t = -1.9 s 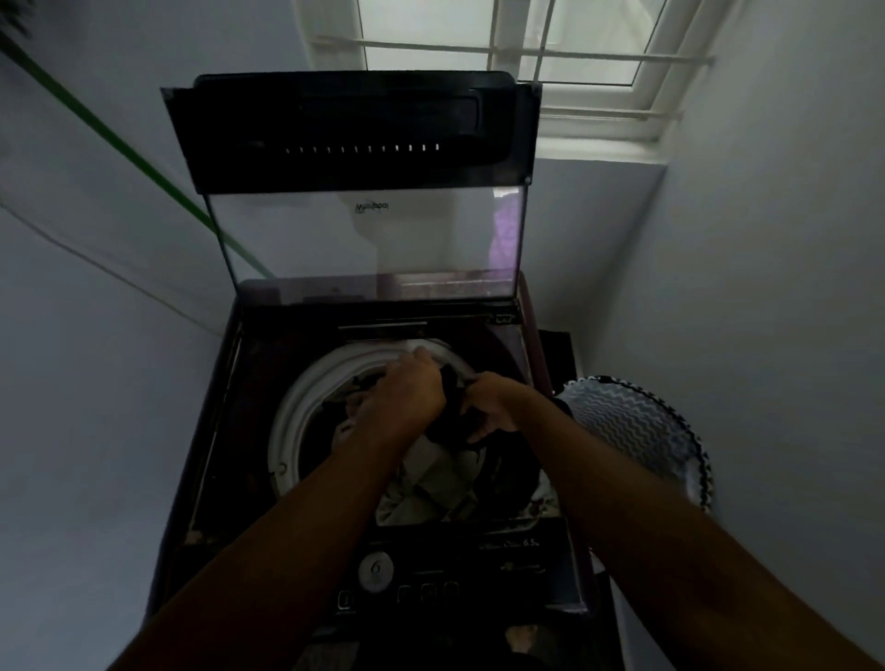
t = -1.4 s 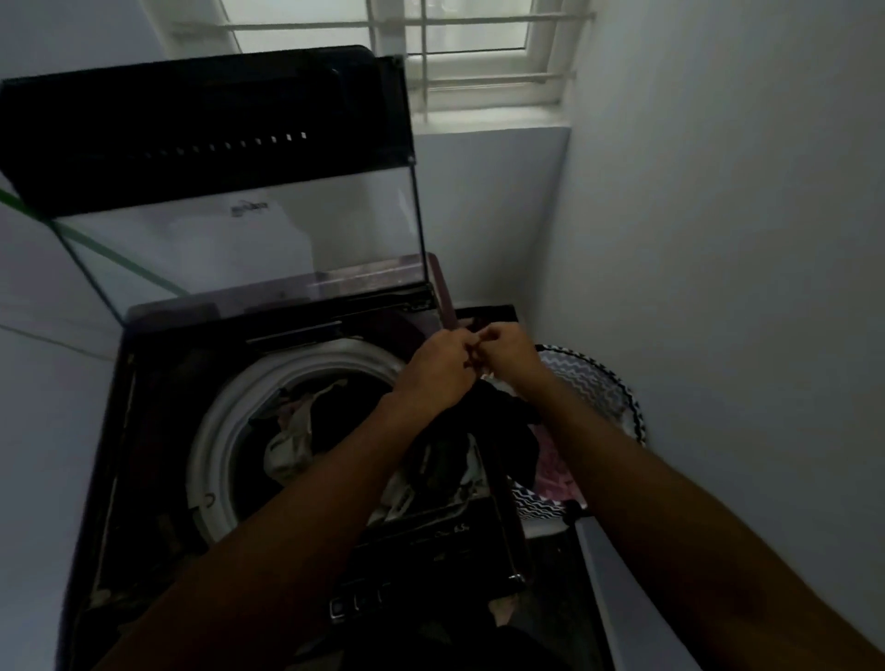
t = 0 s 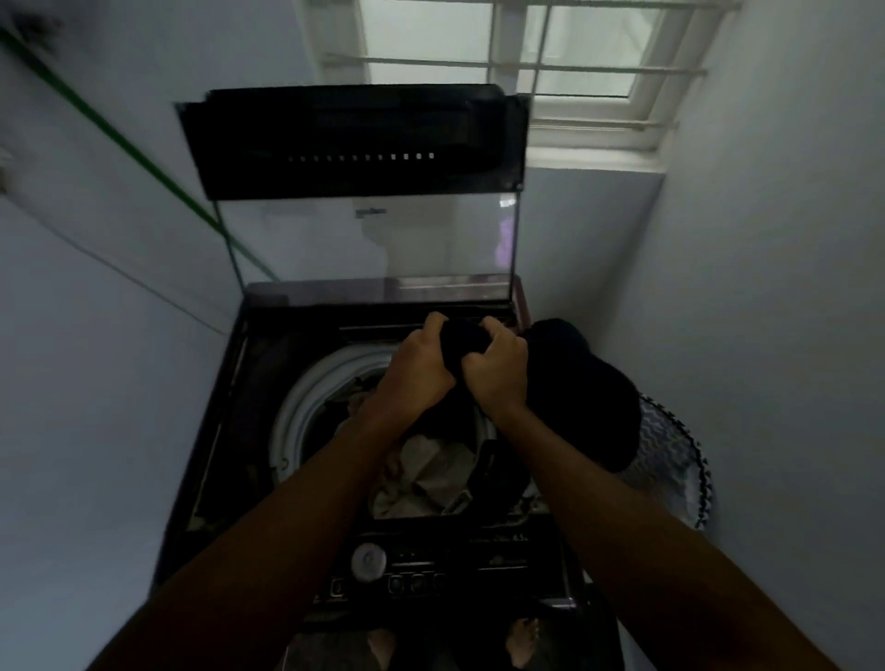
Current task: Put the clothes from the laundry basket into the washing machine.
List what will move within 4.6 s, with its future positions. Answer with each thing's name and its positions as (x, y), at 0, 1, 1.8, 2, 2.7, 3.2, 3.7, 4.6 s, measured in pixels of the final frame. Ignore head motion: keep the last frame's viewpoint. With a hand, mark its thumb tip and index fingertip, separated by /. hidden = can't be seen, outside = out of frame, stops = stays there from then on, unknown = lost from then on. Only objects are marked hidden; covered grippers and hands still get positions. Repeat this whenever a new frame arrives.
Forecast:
black garment: (553, 387) (467, 434) (416, 412) (403, 405) (397, 393) (374, 427) (374, 455) (374, 442)
left hand: (465, 361)/(451, 336) (437, 390)/(461, 374) (495, 414)/(502, 377) (459, 397)/(462, 359) (341, 397)/(353, 373) (355, 398)/(363, 374) (371, 440)/(367, 415) (353, 421)/(356, 408)
right hand: (472, 356)/(472, 351) (466, 380)/(465, 369) (516, 393)/(536, 387) (475, 377)/(493, 369) (313, 448)/(322, 424) (345, 449)/(361, 381) (349, 487)/(367, 419) (368, 421)/(368, 426)

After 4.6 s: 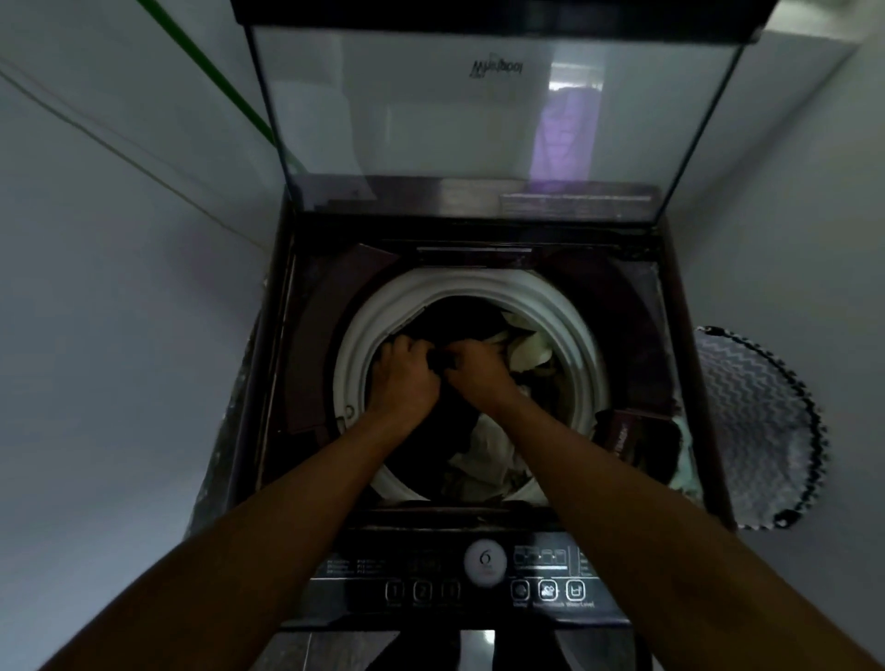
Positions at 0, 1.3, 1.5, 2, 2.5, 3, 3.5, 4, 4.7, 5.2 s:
black garment: (440, 387) (399, 357) stops
pink cloth: hidden (712, 448) (686, 440) (644, 436) (652, 434) (741, 444) (771, 435) (842, 404) (659, 356) (632, 383)
left hand: (427, 370)/(427, 352) (744, 393)/(748, 390) (715, 397)/(702, 395) (646, 415)/(634, 396) (655, 418)/(634, 401) (753, 410)/(743, 383) (857, 375)/(856, 366) outside/(854, 234) (604, 307)/(555, 276) (664, 368)/(670, 296)
right hand: (445, 370)/(442, 375) (732, 428)/(740, 437) (699, 425)/(703, 425) (651, 416)/(642, 417) (662, 404)/(650, 405) (787, 385)/(781, 383) (748, 422)/(752, 395) outside (567, 323)/(551, 312) (686, 329)/(668, 313)

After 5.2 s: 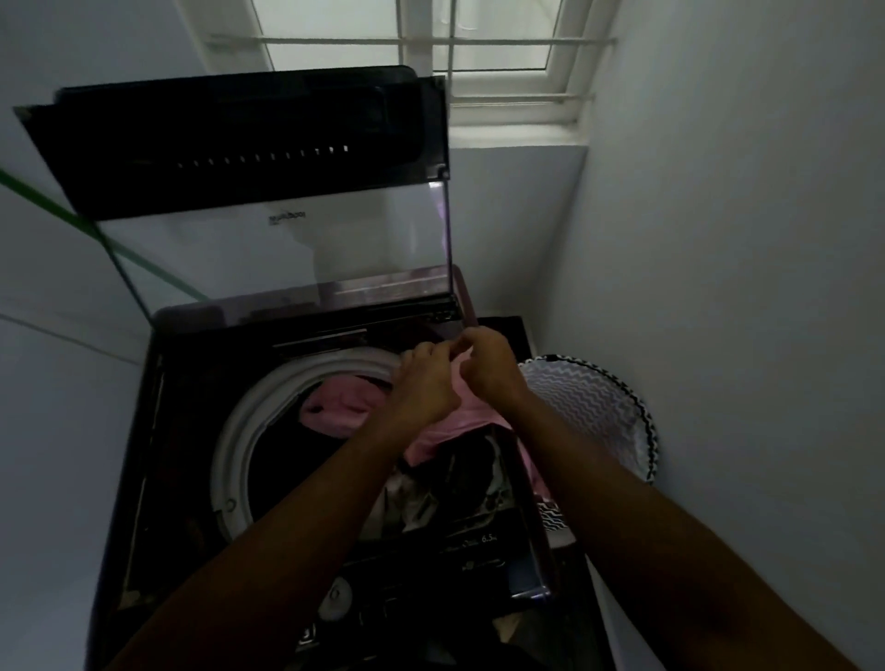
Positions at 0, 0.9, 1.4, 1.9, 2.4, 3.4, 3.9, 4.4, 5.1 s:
pink cloth: (442, 415) (447, 401) (479, 398) (409, 406) (426, 426) (432, 417) (423, 412) (401, 414) (422, 417)
left hand: (454, 398)/(451, 344) (523, 407)/(508, 356) (508, 363)/(493, 319) (314, 355)/(291, 349) (314, 434)/(312, 420) (519, 456)/(525, 388) (523, 432)/(504, 356) (386, 373)/(382, 350) (356, 441)/(340, 408)
right hand: (469, 365)/(457, 356) (516, 396)/(510, 396) (503, 339)/(508, 354) (312, 347)/(321, 354) (311, 450)/(320, 437) (525, 450)/(513, 402) (521, 395)/(516, 396) (369, 365)/(381, 363) (355, 440)/(346, 423)

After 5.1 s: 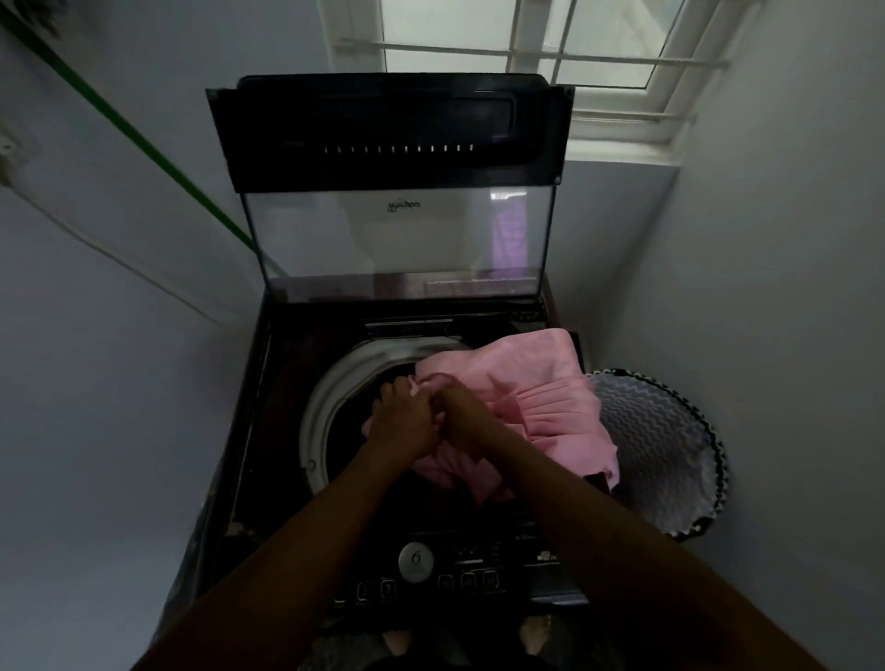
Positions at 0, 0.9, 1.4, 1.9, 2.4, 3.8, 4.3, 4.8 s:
pink cloth: (505, 408) (509, 400) (504, 403) (500, 405) (496, 415) (481, 414) (462, 408) (442, 406)
left hand: (440, 422)/(425, 390) (596, 449)/(591, 365) (575, 397)/(562, 359) (441, 380)/(438, 365) (431, 436)/(415, 389) (554, 427)/(544, 395) (426, 395)/(424, 383) (418, 448)/(406, 406)
right hand: (440, 421)/(431, 404) (584, 426)/(588, 404) (586, 373)/(581, 364) (448, 382)/(454, 382) (419, 418)/(419, 397) (545, 395)/(555, 378) (446, 373)/(448, 358) (436, 363)/(454, 329)

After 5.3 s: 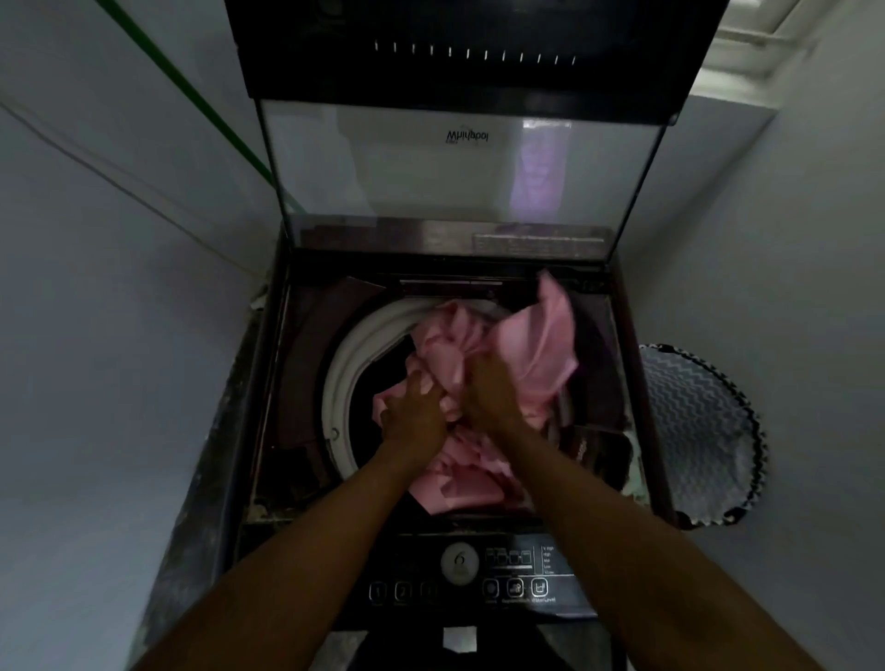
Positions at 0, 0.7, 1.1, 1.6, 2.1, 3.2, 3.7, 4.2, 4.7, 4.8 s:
pink cloth: (470, 394) (449, 413) (441, 415) (470, 412) (464, 416) (503, 425) stops
left hand: (452, 408)/(443, 374) (436, 399)/(408, 370) (435, 466)/(425, 379) (474, 435)/(447, 366) (451, 455)/(449, 381) (603, 388)/(614, 366) (685, 383)/(692, 373) (682, 350)/(682, 337) (635, 315)/(647, 287) (606, 293)/(617, 267)
right hand: (456, 386)/(468, 381) (424, 441)/(449, 361) (438, 437)/(460, 366) (468, 376)/(476, 367) (448, 394)/(458, 366) (625, 370)/(615, 366) (704, 368)/(683, 361) (692, 338)/(677, 341) (665, 301)/(652, 286) (653, 279)/(637, 259)

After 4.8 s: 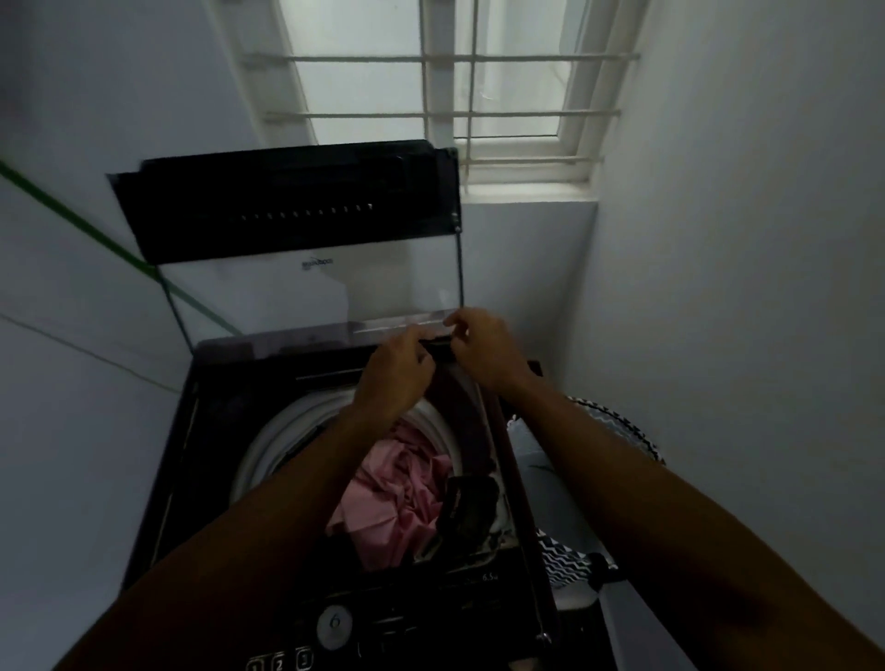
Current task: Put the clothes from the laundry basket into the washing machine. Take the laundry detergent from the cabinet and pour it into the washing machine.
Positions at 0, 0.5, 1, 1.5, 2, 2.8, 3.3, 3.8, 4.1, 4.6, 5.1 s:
left hand: (424, 357)/(432, 336) (124, 281)/(130, 263) outside unknown
right hand: (460, 341)/(449, 328) (220, 278)/(199, 258) outside unknown

